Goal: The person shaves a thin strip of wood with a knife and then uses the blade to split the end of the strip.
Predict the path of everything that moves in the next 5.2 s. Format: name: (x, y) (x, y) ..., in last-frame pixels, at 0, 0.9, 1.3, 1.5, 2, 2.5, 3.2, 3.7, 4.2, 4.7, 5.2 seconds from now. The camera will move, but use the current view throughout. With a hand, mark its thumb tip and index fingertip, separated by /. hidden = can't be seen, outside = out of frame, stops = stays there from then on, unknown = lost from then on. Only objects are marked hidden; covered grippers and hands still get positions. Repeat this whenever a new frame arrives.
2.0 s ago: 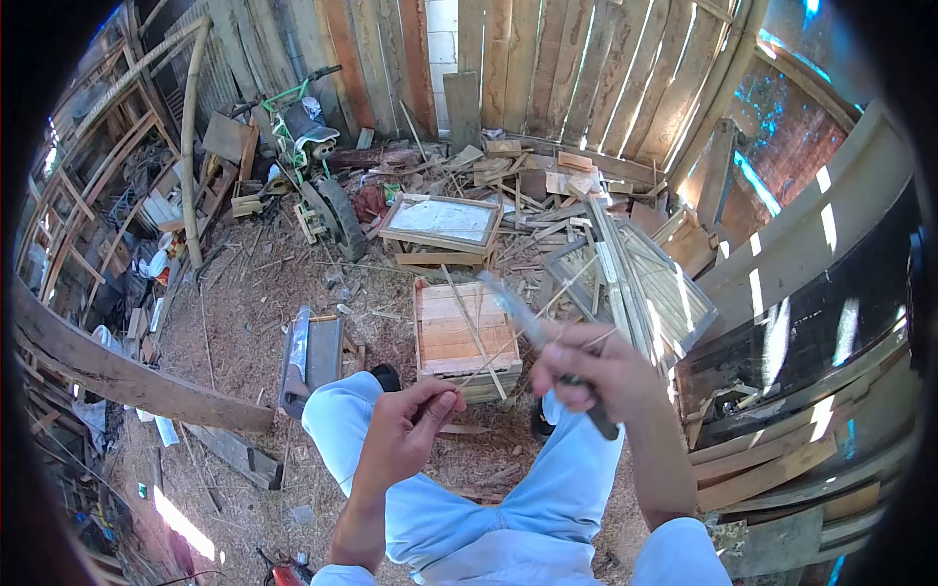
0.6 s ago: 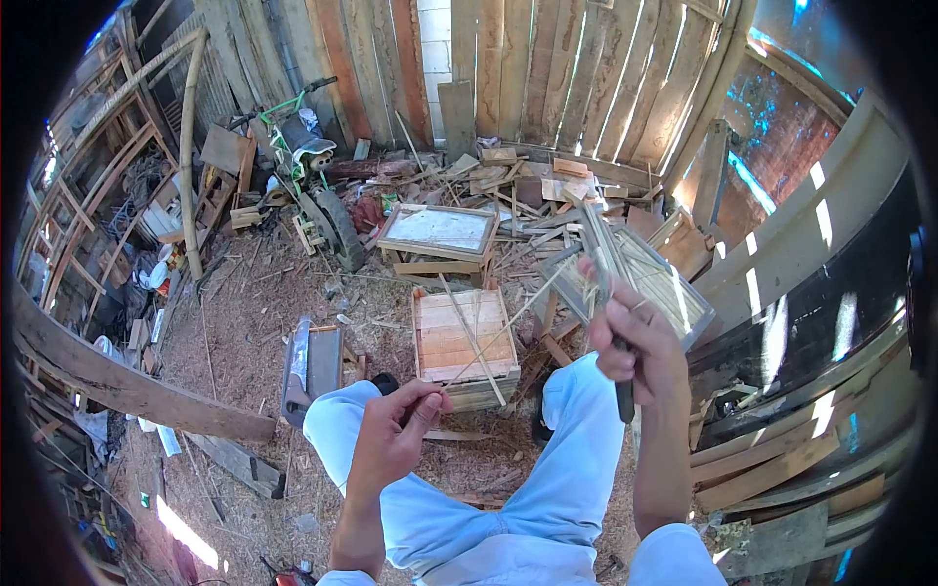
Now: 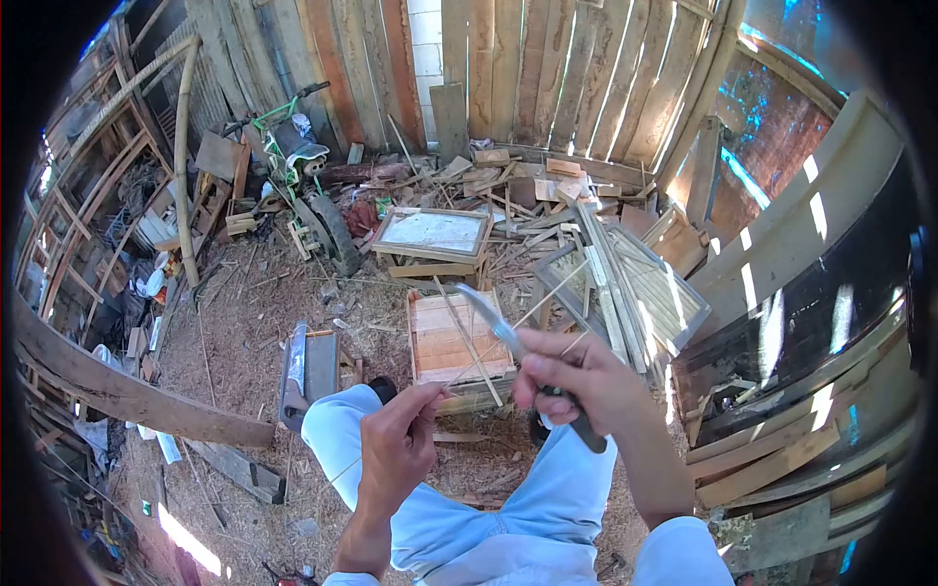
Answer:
knife with dark handle: (525, 359) (584, 320) (580, 322) (590, 308) (599, 306) (534, 339) (534, 358) (566, 331) (550, 350) (603, 308) (524, 348)
long thin wood strip: (469, 369) (464, 371) (462, 367) (466, 369) (455, 360) (471, 366) (473, 383) (477, 383) (476, 381) (473, 381) (420, 297)
left hand: (435, 396)/(438, 387) (433, 395)/(436, 388) (430, 394)/(433, 389) (431, 393)/(434, 388) (432, 383)/(436, 380) (459, 378)/(467, 374) (462, 397)/(466, 392) (461, 403)/(466, 395) (458, 402)/(464, 395) (452, 404)/(455, 399) (443, 310)/(444, 306)
right hand: (538, 352)/(510, 323) (578, 310)/(550, 285) (576, 318)/(548, 290) (590, 295)/(564, 271) (601, 299)/(578, 265) (539, 334)/(512, 299) (544, 359)/(509, 334) (554, 342)/(522, 321) (564, 342)/(527, 320) (604, 294)/(574, 268) (501, 344)/(494, 329)

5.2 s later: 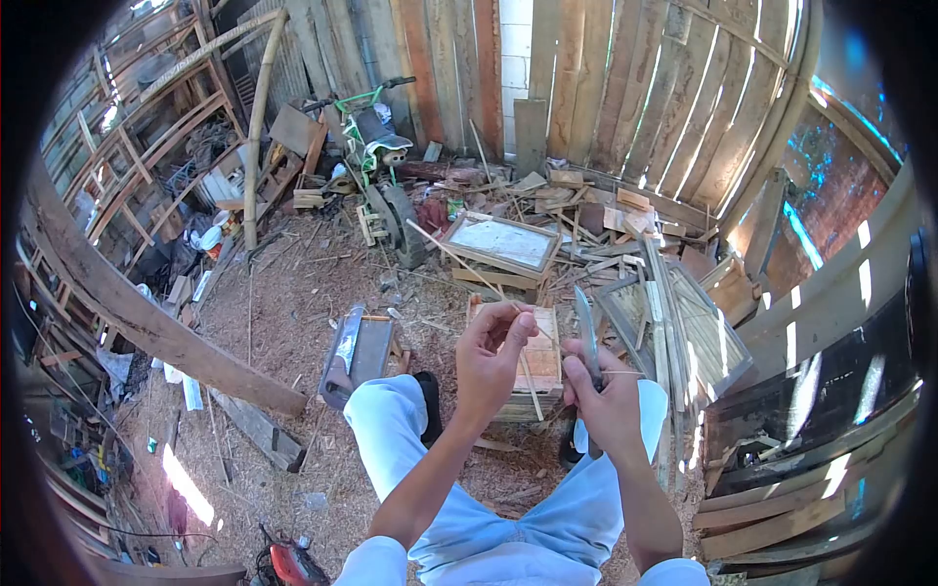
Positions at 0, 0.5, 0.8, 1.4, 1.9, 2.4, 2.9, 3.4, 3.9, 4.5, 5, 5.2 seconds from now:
knife with dark handle: (592, 365) (590, 318) (631, 293) (608, 349) (559, 388) (570, 389) (583, 384) (634, 342) (645, 335) (620, 349) (575, 373) (645, 319)
long thin wood strip: (507, 300) (498, 318) (530, 321) (596, 232) (628, 298) (633, 299) (635, 304) (632, 303) (639, 303) (635, 301) (641, 294) (628, 298)
left hand: (528, 316)/(529, 312) (445, 310)/(449, 307) (420, 344)/(420, 341) (504, 365)/(509, 361) (527, 392)/(525, 385) (528, 393)/(529, 389) (529, 400)/(530, 398) (522, 399)/(521, 399) (527, 393)/(525, 388) (520, 387)/(523, 377) (517, 380)/(516, 374) (502, 383)/(502, 377)
right hand: (573, 357)/(568, 343) (582, 322)/(584, 324) (619, 299)/(624, 295) (619, 350)/(613, 305) (565, 388)/(536, 373) (575, 392)/(547, 375) (599, 375)/(573, 361) (633, 339)/(611, 324) (647, 331)/(627, 311) (622, 345)/(596, 332) (587, 360)/(567, 348) (641, 315)/(621, 297)

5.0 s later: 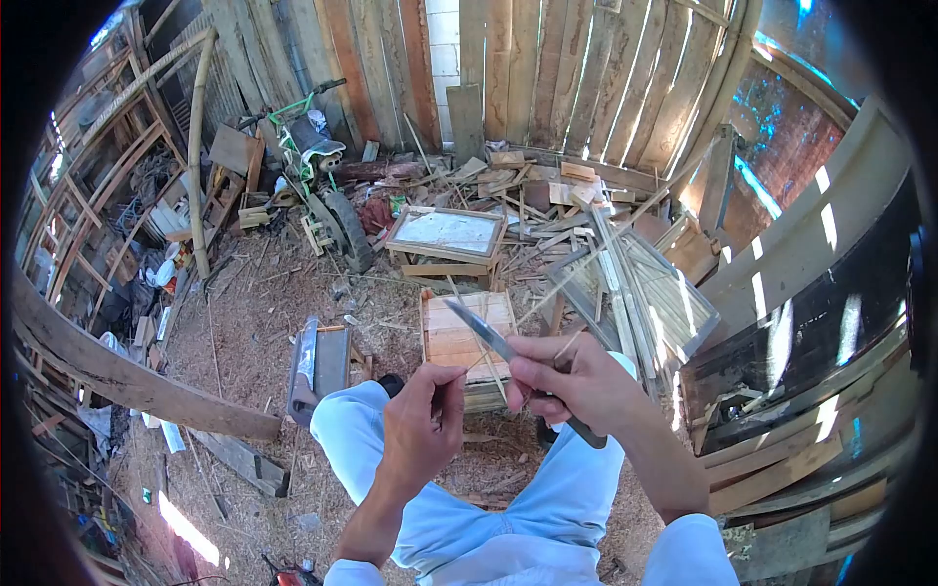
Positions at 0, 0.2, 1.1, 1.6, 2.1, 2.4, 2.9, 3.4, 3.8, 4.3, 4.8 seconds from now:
knife with dark handle: (519, 362) (588, 295) (580, 303) (571, 316) (566, 333) (511, 369) (599, 300) (579, 321) (584, 319) (556, 344) (586, 326)
long thin wood strip: (580, 268) (567, 274) (565, 273) (577, 274) (591, 267) (579, 259) (574, 284) (578, 281) (582, 284) (581, 288) (580, 298)
left hand: (459, 377)/(458, 371) (445, 382)/(443, 376) (450, 379)/(447, 374) (450, 391)/(446, 383) (449, 386)/(446, 383) (475, 371)/(471, 368) (450, 394)/(447, 392) (463, 392)/(458, 389) (460, 393)/(457, 389) (464, 393)/(463, 384) (464, 401)/(462, 395)
right hand: (529, 347)/(507, 337) (582, 291)/(559, 274) (575, 302)/(547, 282) (566, 324)/(537, 308) (565, 324)/(536, 313) (514, 366)/(489, 353) (592, 298)/(566, 281) (572, 319)/(544, 307) (583, 314)/(557, 293) (561, 339)/(533, 326) (587, 325)/(557, 309)

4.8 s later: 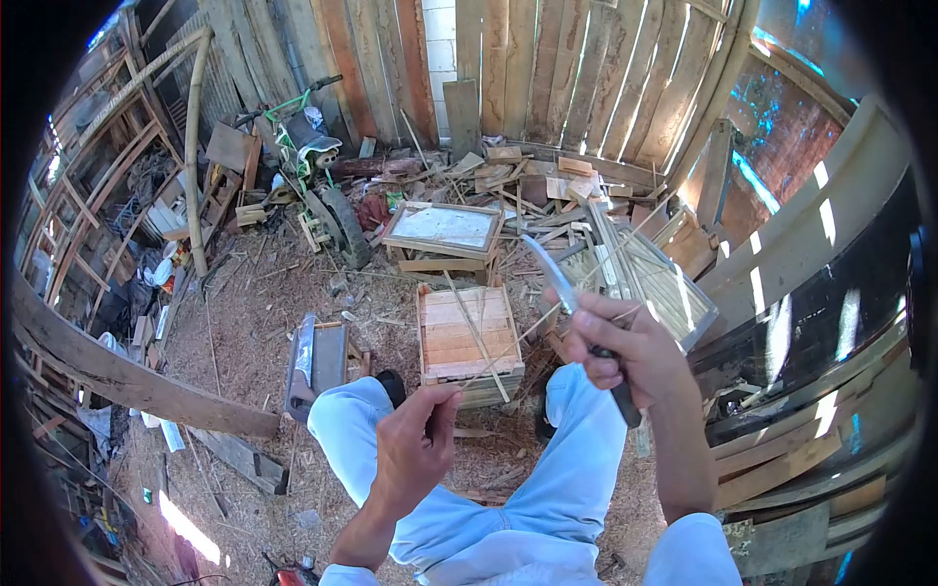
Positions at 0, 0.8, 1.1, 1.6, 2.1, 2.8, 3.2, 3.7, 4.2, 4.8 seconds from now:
knife with dark handle: (580, 319) (538, 355) (524, 379) (553, 345) (546, 345) (575, 329) (604, 305) (626, 288) (501, 393) (555, 337)
long thin wood strip: (575, 292) (587, 273) (584, 269) (572, 278) (574, 273) (580, 280) (573, 296) (557, 283) (567, 272) (565, 286)
left hand: (459, 395)/(457, 390) (486, 375)/(488, 373) (487, 379)/(492, 381) (479, 393)/(480, 395) (472, 391)/(474, 391) (460, 399)/(461, 398) (454, 404)/(452, 405) (452, 394)/(459, 401) (469, 387)/(473, 387) (462, 393)/(462, 388)
right hand: (581, 318)/(551, 302) (543, 355)/(516, 339) (530, 375)/(500, 363) (555, 341)/(528, 329) (557, 334)/(533, 316) (576, 323)/(547, 312) (607, 295)/(581, 276) (629, 274)/(609, 250) (505, 391)/(476, 370) (554, 337)/(525, 321)

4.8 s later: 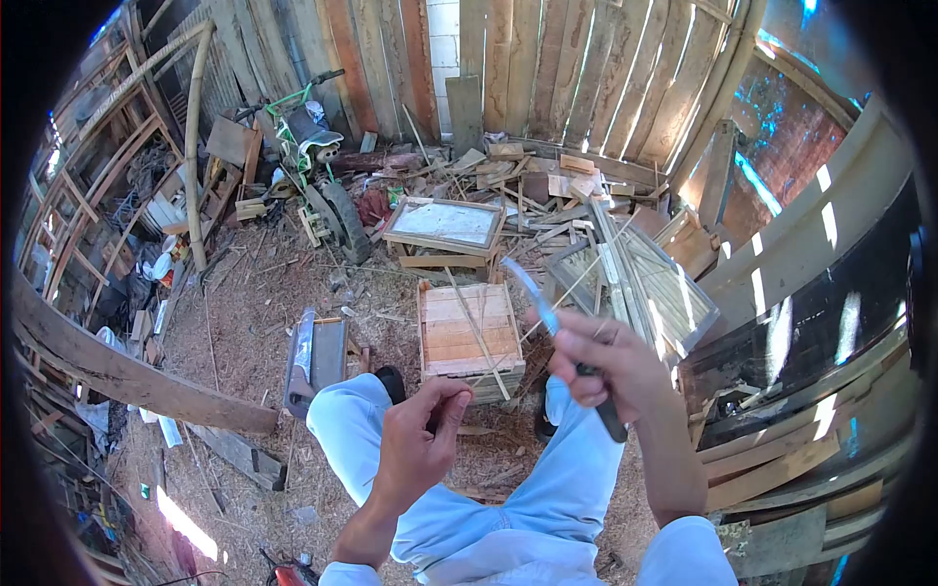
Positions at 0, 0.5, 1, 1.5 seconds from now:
knife with dark handle: (561, 337) (553, 357) (576, 337) (546, 365)
right hand: (561, 337)/(531, 320) (559, 349)/(526, 330) (580, 330)/(551, 324) (559, 349)/(532, 333)

